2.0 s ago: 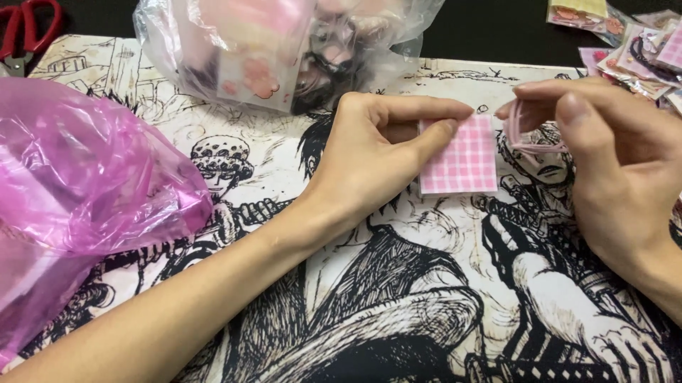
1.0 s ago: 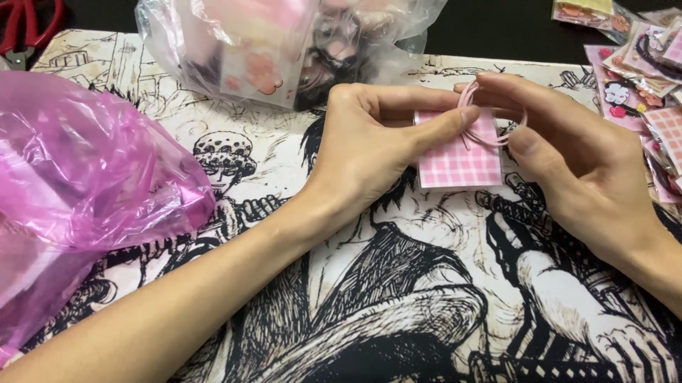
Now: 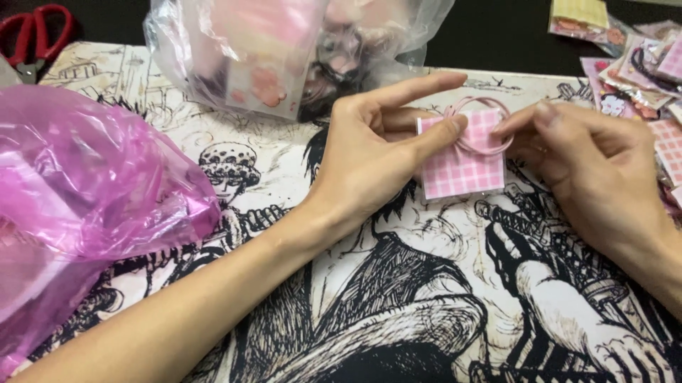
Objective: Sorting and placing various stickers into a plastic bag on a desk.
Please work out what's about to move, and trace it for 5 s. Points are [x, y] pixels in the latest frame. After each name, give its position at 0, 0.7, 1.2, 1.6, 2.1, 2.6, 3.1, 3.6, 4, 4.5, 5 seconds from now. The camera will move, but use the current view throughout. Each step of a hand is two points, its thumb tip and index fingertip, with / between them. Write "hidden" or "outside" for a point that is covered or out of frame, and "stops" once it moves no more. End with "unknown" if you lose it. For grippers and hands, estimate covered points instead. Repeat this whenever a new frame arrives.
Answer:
pink gingham sticker packet: [460, 155] [540, 152] outside outside hidden hidden hidden hidden hidden hidden hidden
pink hair ties: [481, 127] [536, 124] outside hidden hidden hidden hidden hidden hidden hidden hidden
pink gingham packet with cartoon front: [613, 96] hidden hidden hidden hidden hidden hidden hidden [513, 136] [501, 134] [495, 141]
clear plastic bag of packets: [293, 51] [293, 51] [293, 51] outside [283, 42] stops
left hand: [463, 130]/[463, 75] outside unknown
right hand: [537, 118]/[502, 129] [591, 77]/[562, 126] outside outside outside [516, 111]/[524, 75] [528, 107]/[541, 72] [504, 136]/[493, 93] [488, 159]/[484, 96] [485, 160]/[484, 98] [467, 165]/[491, 101]

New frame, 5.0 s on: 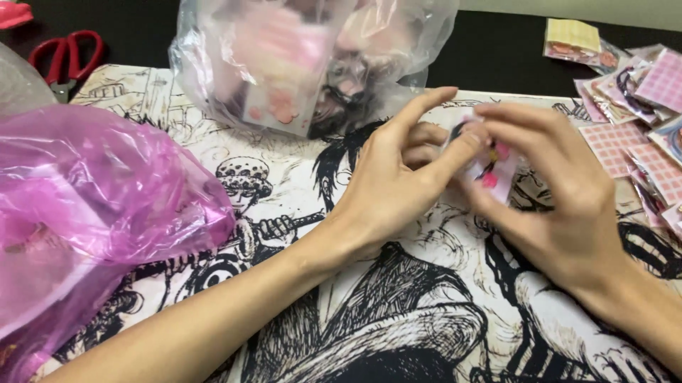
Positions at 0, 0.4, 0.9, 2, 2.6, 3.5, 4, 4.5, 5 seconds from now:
pink gingham packet with cartoon front: [485, 157] [457, 157] [449, 152] [445, 150] [455, 143] [475, 127] [466, 141] [462, 132] [493, 134]
clear plastic bag of packets: [309, 60] [309, 60] [309, 60] [309, 60] [309, 60] [297, 50] [305, 56] stops
left hand: [476, 137]/[458, 86] [451, 150]/[453, 86] [458, 154]/[449, 88] [445, 146]/[451, 86] [456, 128]/[459, 90] [398, 75]/[339, 44] [441, 110]/[463, 108] [478, 147]/[479, 115] [495, 169]/[500, 126]
right hand: [464, 178]/[483, 122] [449, 192]/[461, 127] [450, 189]/[463, 129] [447, 189]/[464, 127] [457, 180]/[472, 122] [489, 159]/[500, 111] [481, 177]/[501, 114] [483, 165]/[495, 112] [494, 158]/[505, 112]

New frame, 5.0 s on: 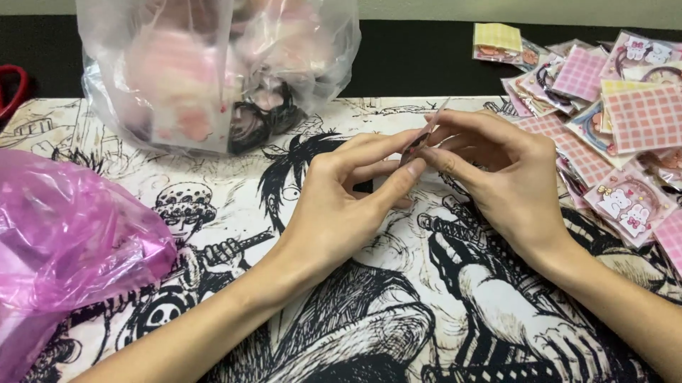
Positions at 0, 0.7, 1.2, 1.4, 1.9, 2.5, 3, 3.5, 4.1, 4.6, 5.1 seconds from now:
pink gingham packet with cartoon front: [422, 136] [421, 140] [438, 125] [411, 138] [403, 140] [412, 144] stops
left hand: [422, 171]/[426, 129] [419, 169]/[425, 132] [426, 169]/[380, 87] [412, 150]/[415, 122] [421, 163]/[426, 142] [425, 166]/[433, 154] [423, 172]/[434, 156] [425, 173]/[425, 141] [413, 161]/[410, 133] [410, 155]/[412, 132] [407, 154]/[406, 130]
right hand: [430, 158]/[433, 114] [445, 134]/[436, 110] [484, 108]/[465, 113] [447, 144]/[448, 109] [431, 153]/[432, 121] [429, 158]/[428, 126] [429, 166]/[429, 135] [435, 149]/[432, 121] [433, 144]/[440, 103] [435, 139]/[446, 99] [445, 135]/[462, 101]

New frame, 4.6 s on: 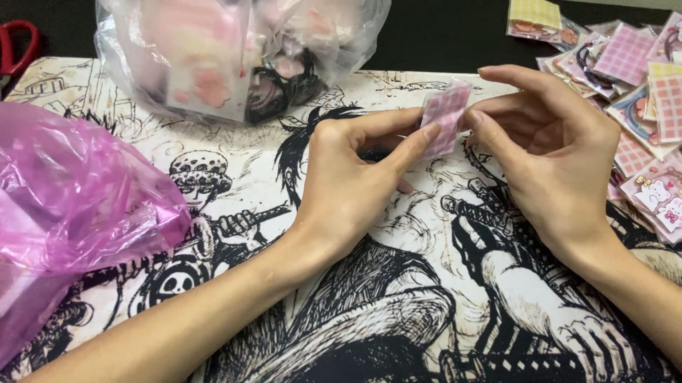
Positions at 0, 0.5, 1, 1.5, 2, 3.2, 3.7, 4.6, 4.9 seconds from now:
pink gingham packet with cartoon front: [445, 118] [444, 118] [449, 114] [441, 114] [427, 112] [446, 122] [449, 126] [418, 182] [411, 169]
black hair ties: hidden hidden hidden hidden [552, 106] hidden hidden hidden [464, 189]
left hand: [439, 130]/[441, 107] [435, 129]/[435, 104] [428, 133]/[426, 108] [418, 127]/[417, 112] [410, 122]/[374, 62] [428, 132]/[401, 70] [423, 114]/[402, 66] [430, 135]/[434, 126] [408, 114]/[410, 103]
right hand: [465, 116]/[481, 72] [475, 113]/[498, 76] [507, 108]/[487, 93] [492, 111]/[466, 111] [563, 65]/[549, 83] [487, 109]/[465, 136] [477, 124]/[463, 140] [446, 177]/[432, 178] [451, 160]/[432, 158]

